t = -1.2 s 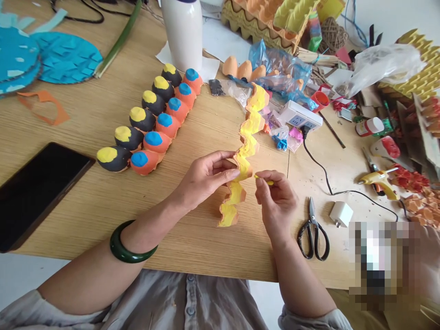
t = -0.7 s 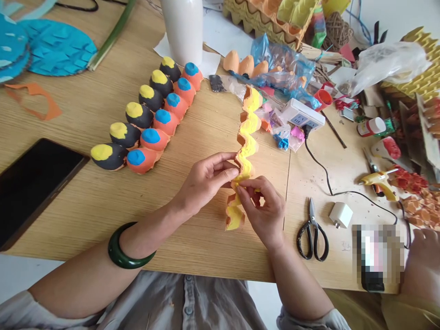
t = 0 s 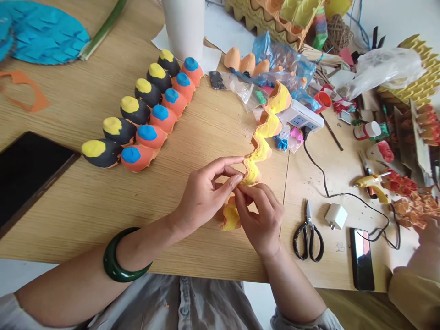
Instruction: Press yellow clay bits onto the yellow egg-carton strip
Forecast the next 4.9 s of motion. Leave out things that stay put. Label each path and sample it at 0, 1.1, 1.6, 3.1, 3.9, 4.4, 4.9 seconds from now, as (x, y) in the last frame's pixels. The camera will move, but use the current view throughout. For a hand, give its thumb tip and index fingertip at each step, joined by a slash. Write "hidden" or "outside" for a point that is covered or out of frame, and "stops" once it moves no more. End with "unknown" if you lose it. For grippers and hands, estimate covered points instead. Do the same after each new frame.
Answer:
yellow egg-carton strip: (258, 153) (286, 147) (286, 149) (279, 150) (283, 150) (275, 149) (276, 151)
left hand: (244, 175)/(245, 160) (251, 183)/(245, 196) (252, 187)/(242, 197) (248, 186)/(246, 198) (248, 183)/(252, 198) (259, 203)/(251, 208) (256, 200)/(251, 210)
right hand: (238, 189)/(237, 191) (254, 179)/(251, 180) (252, 186)/(248, 181) (257, 177)/(251, 179) (260, 179)/(251, 181) (257, 176)/(252, 182) (260, 173)/(253, 180)

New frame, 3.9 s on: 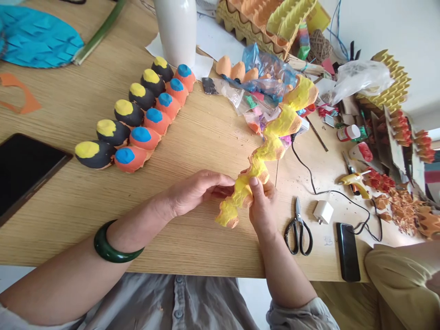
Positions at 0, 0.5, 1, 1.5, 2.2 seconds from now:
left hand: (238, 180)/(243, 194) (248, 197)/(243, 204) (247, 195)/(242, 206) (245, 194)/(238, 205) (244, 193)/(237, 202)

